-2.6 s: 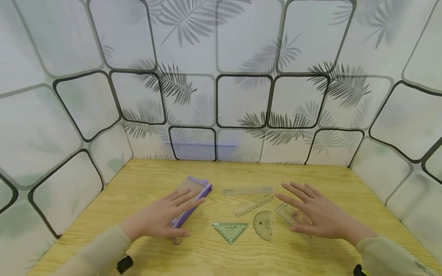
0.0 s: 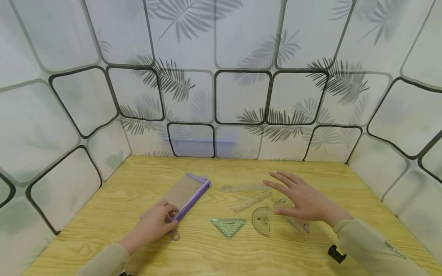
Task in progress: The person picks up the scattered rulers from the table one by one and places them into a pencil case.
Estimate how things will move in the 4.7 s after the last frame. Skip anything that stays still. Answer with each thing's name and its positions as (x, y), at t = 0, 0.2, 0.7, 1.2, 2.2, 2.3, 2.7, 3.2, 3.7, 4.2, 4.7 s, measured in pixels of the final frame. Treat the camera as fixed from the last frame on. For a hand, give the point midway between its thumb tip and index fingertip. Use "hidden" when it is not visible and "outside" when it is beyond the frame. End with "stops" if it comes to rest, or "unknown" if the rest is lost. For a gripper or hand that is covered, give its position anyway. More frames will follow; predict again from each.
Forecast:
purple mesh pencil case: (180, 202) (179, 202) (178, 204) (178, 206) (176, 211) (176, 211) (175, 212) (174, 214) stops
left hand: (178, 218) (175, 219) (173, 219) (172, 221) (172, 223) (172, 223) (175, 224) stops
right hand: (269, 196) (269, 196) (267, 198) (266, 198) (260, 193) (258, 190) (253, 184) (249, 179) (247, 180) (244, 184) (244, 186)

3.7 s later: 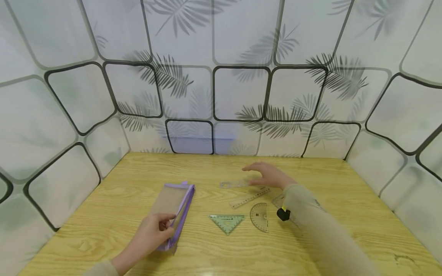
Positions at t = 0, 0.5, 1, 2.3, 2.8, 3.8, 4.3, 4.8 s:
clear stencil ruler: (244, 183) (244, 184) (244, 184) (244, 183) (246, 182) (249, 181) (245, 183) (233, 190)
right hand: (245, 176) (243, 180) (243, 183) (243, 183) (245, 180) (250, 178) (243, 178) (233, 186)

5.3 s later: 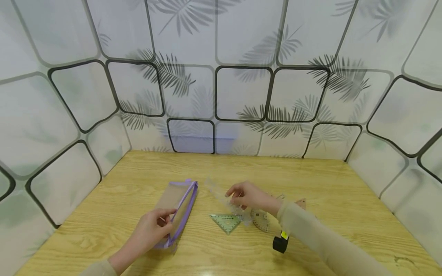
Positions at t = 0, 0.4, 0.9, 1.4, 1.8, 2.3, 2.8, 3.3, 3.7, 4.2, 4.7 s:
clear stencil ruler: (229, 202) (222, 206) (215, 210) (207, 212) (202, 214) (196, 215) (192, 217) (188, 218) hidden hidden hidden
right hand: (228, 198) (223, 203) (214, 205) (207, 205) (202, 204) (196, 205) (195, 206) (192, 206) (191, 206) (193, 205) (198, 203)

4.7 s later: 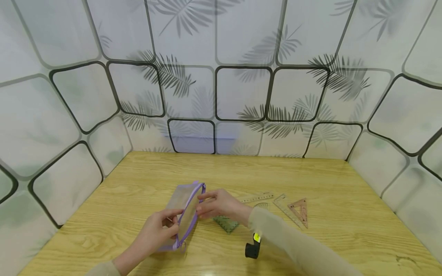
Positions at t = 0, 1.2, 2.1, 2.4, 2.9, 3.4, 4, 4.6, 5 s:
right hand: (198, 203) (213, 201) (242, 205) (252, 206) (267, 206) (279, 203) (291, 202) (295, 204) (295, 204)

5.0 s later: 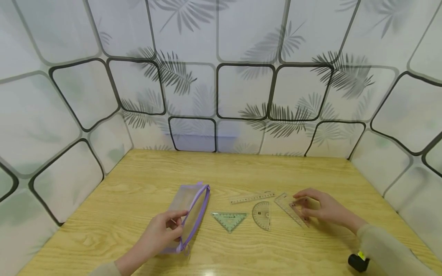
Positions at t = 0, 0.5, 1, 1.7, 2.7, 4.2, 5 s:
pink set square: (302, 209) (301, 209) (302, 210) (300, 211) (297, 214) (295, 213) (293, 209)
clear set square: (286, 204) (286, 204) (286, 204) (285, 205) (283, 206) (280, 206) (277, 202)

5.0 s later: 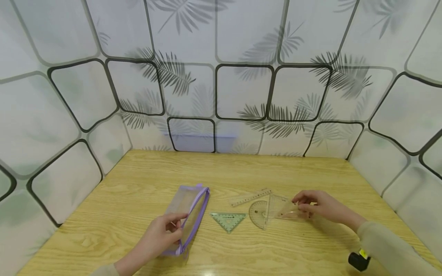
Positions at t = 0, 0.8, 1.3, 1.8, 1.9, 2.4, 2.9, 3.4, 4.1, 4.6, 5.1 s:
pink set square: (291, 210) (286, 207) (277, 207) (263, 209) (260, 209) (245, 208) (229, 207) (221, 208) (211, 209) (206, 211) hidden
right hand: (295, 204) (289, 201) (278, 202) (264, 205) (261, 205) (247, 203) (232, 202) (223, 202) (213, 201) (209, 202) (206, 202)

